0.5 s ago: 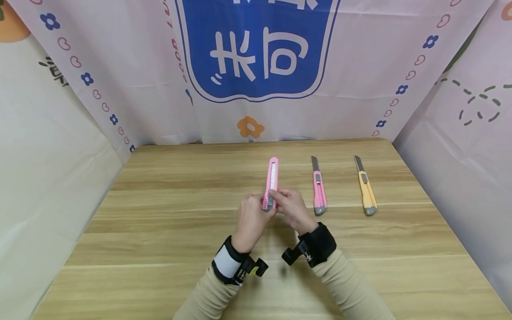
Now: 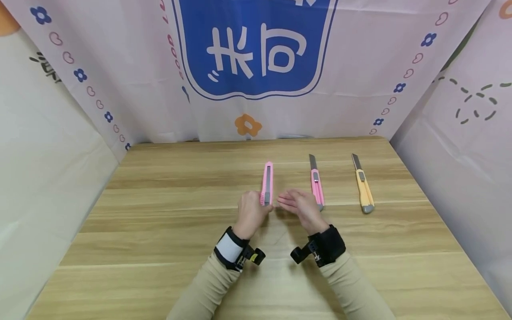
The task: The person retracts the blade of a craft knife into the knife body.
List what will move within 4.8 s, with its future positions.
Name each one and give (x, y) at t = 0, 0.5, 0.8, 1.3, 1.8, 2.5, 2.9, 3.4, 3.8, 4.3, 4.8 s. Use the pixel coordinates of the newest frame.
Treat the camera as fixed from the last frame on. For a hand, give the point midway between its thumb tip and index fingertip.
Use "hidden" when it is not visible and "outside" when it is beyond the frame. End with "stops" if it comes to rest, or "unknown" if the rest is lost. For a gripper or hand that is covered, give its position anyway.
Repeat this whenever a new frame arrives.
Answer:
right hand: (280, 190) (287, 191) (288, 192) (289, 192) (291, 193) (297, 193) (305, 190) (304, 200) (305, 200) (307, 197) (308, 194)

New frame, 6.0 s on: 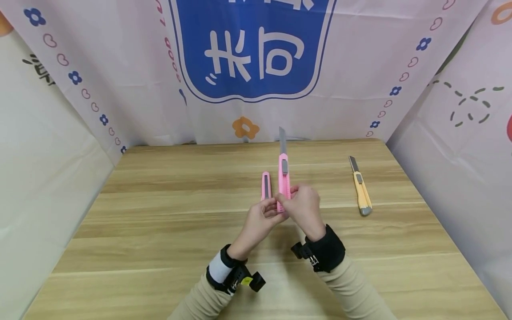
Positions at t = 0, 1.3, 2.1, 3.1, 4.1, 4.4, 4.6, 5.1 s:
pink craft knife: (284, 180) (275, 185) (277, 189) stops
left hand: (279, 206) (268, 210) (269, 215) stops
right hand: (275, 196) (267, 179) (265, 170) (265, 173) stops

